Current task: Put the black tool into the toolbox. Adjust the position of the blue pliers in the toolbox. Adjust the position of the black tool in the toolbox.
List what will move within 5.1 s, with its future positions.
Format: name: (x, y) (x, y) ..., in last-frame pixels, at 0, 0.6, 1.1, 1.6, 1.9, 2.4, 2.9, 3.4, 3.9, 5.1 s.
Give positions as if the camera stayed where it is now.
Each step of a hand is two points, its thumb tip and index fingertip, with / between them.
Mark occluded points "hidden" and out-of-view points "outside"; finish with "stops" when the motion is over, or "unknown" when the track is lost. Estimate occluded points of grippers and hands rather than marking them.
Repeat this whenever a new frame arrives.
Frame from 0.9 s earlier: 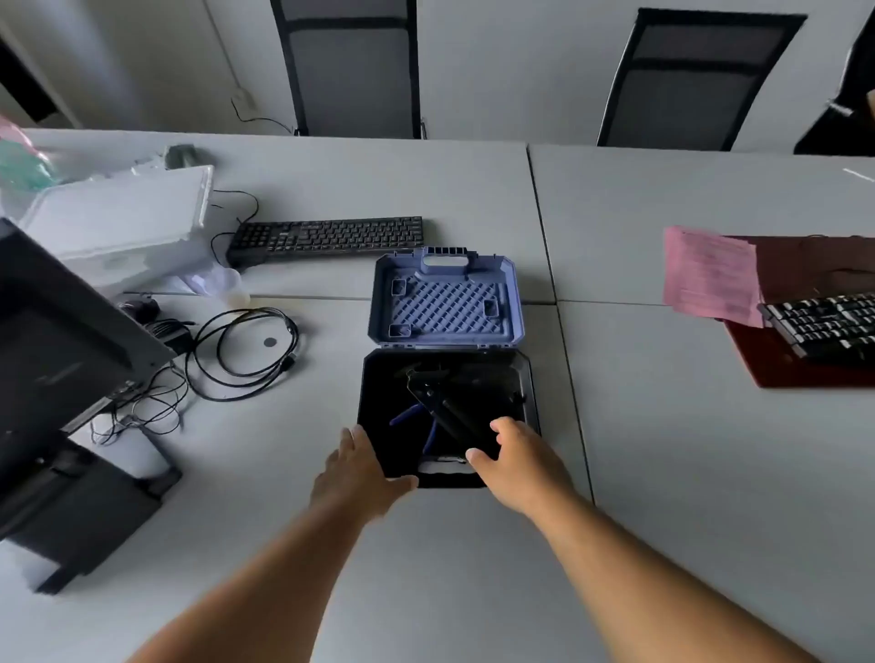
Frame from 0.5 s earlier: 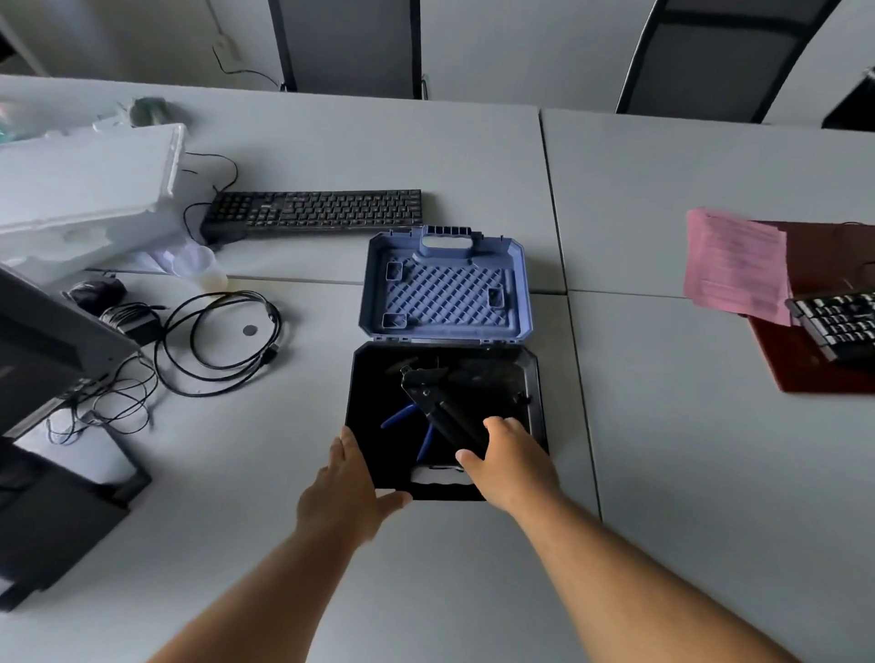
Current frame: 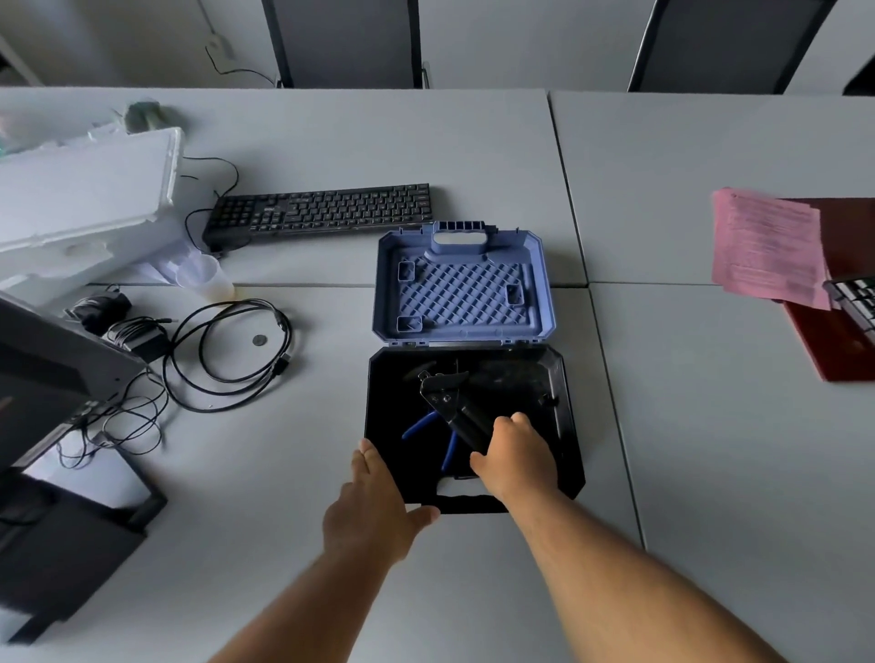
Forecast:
black crimping tool: (461, 413) (516, 410) stops
blue-handled pliers: (436, 425) (436, 425) (436, 425) (436, 425) (436, 425) (450, 411) (409, 421) stops
left hand: (436, 505)/(360, 434) (437, 502)/(361, 432) (438, 502)/(362, 433) (439, 503)/(361, 435) (422, 456)/(385, 415) (430, 419)/(417, 425) (374, 456)/(380, 450) (378, 458)/(386, 437) (386, 473)/(392, 451) (430, 482)/(363, 422)
right hand: (474, 450)/(496, 439) (497, 452)/(525, 469) (508, 441)/(538, 447) (579, 465)/(583, 481) (582, 473)/(580, 475) (585, 475)/(581, 475) (586, 478)/(583, 477) (585, 476)/(582, 478) (585, 474)/(581, 476) (461, 437)/(467, 444)

